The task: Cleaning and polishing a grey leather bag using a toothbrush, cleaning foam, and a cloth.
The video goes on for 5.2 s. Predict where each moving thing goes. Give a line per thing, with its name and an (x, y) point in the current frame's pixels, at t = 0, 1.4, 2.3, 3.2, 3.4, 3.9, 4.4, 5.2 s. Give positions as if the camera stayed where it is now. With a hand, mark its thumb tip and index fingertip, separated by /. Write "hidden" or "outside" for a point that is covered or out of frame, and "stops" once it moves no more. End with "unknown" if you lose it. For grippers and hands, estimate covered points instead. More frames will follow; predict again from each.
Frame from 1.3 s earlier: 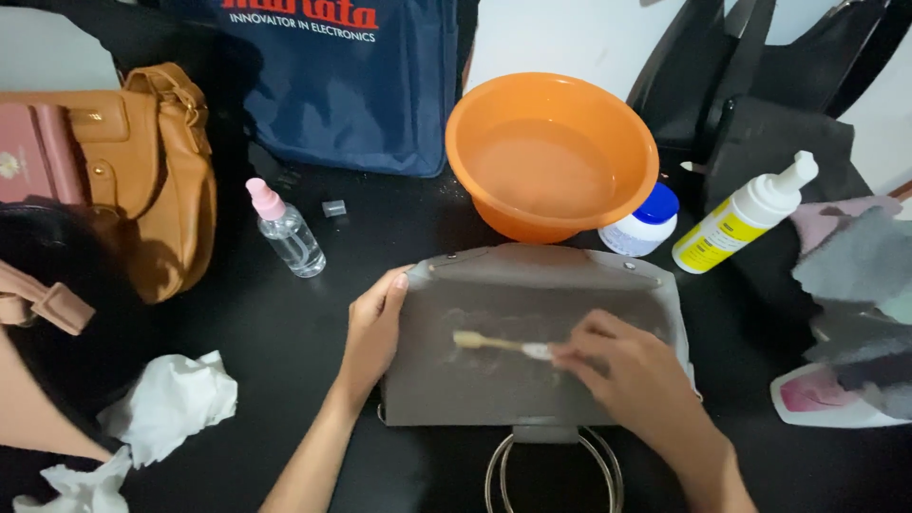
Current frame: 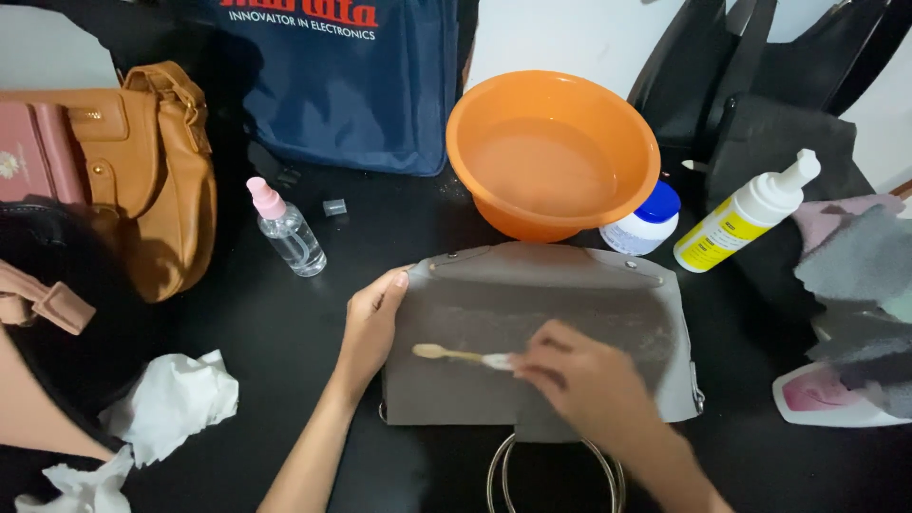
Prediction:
toothbrush with white handle and beige head: (492, 361) (571, 392) (659, 408) (624, 405) (590, 386) (597, 342) (555, 346) (603, 342)
left hand: (402, 275)/(432, 271) (403, 274)/(424, 299) (402, 276)/(430, 290) (403, 276)/(428, 294) (403, 275)/(429, 290) (403, 276)/(431, 290) (402, 275)/(433, 279) (401, 276)/(433, 279)
right hand: (521, 377)/(516, 372) (610, 411)/(594, 400) (691, 442)/(673, 416) (662, 435)/(648, 421) (626, 410)/(615, 400) (619, 362)/(621, 353) (580, 364)/(577, 356) (646, 371)/(630, 359)

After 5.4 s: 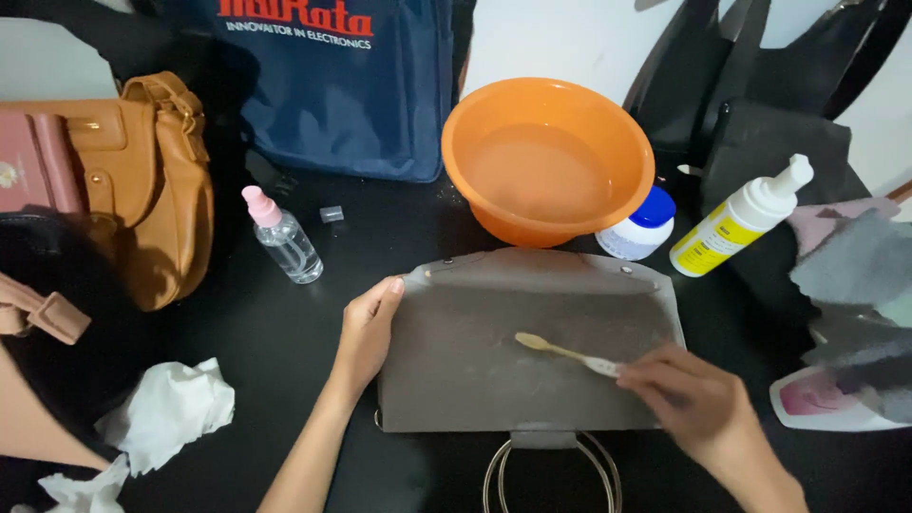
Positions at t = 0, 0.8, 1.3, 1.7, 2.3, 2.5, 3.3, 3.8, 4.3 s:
toothbrush with white handle and beige head: (594, 363) (654, 354) (674, 405) (688, 417) (705, 425) (702, 386) (701, 428) (710, 370) (662, 359)
left hand: (397, 282)/(428, 286) (397, 282)/(427, 290) (399, 281)/(416, 306) (397, 282)/(425, 290) (397, 281)/(423, 292) (398, 281)/(422, 299) (398, 282)/(428, 283) stops
right hand: (628, 392)/(615, 379) (699, 383)/(683, 373) (710, 438)/(695, 425) (716, 445)/(705, 433) (743, 463)/(729, 443) (732, 418)/(729, 404) (732, 458)/(726, 447) (734, 403)/(745, 392) (694, 390)/(688, 371)

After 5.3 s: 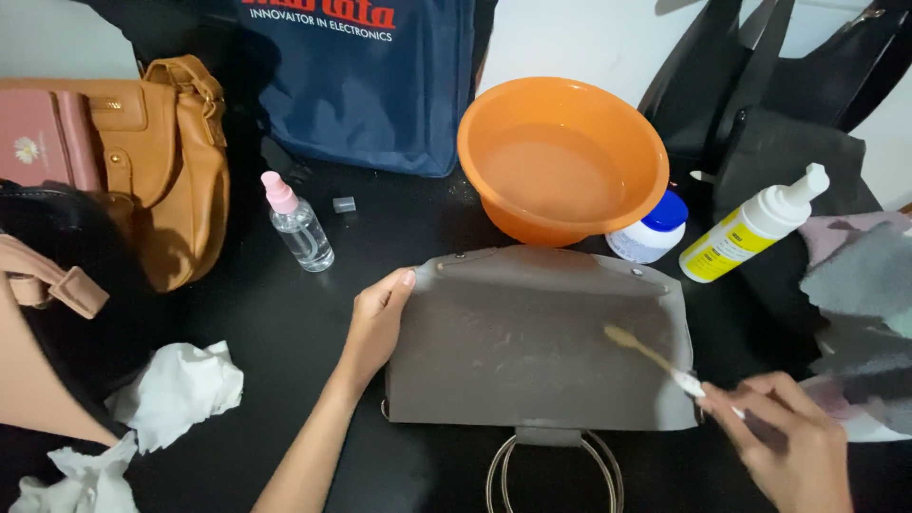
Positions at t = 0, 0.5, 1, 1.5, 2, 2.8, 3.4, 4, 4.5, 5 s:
toothbrush with white handle and beige head: (681, 379) (610, 346) (580, 402) (595, 373) (557, 327) (549, 333) (523, 385) (503, 321) (505, 368) (523, 354)
left hand: (409, 273)/(434, 295) (410, 274)/(435, 286) (409, 273)/(436, 289) (410, 274)/(440, 281) (409, 274)/(441, 275) (408, 273)/(440, 279) (410, 273)/(441, 278) (409, 274)/(438, 285) (411, 274)/(437, 284) (410, 275)/(431, 282)
right hand: (708, 405)/(712, 396) (640, 370)/(637, 363) (618, 425)/(607, 411) (635, 404)/(619, 380) (584, 346)/(589, 341) (578, 360)/(575, 345) (557, 403)/(559, 396) (528, 341)/(531, 331) (536, 383)/(534, 377) (558, 379)/(551, 366)

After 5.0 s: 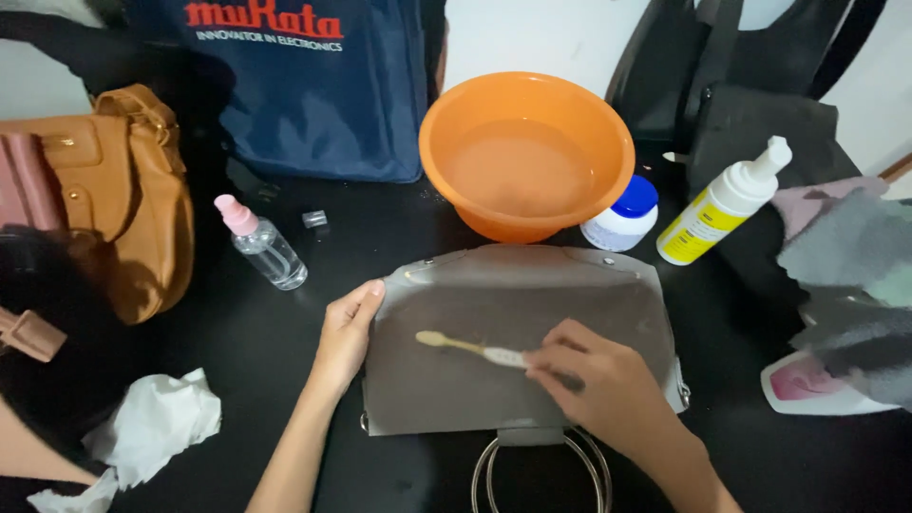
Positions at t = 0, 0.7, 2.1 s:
toothbrush with white handle and beige head: (496, 355) (519, 398) (501, 383)
left hand: (378, 285)/(403, 290) (378, 290)/(395, 291) (374, 288)/(378, 316)
right hand: (533, 377)/(525, 365) (540, 435)/(548, 427) (527, 415)/(524, 406)

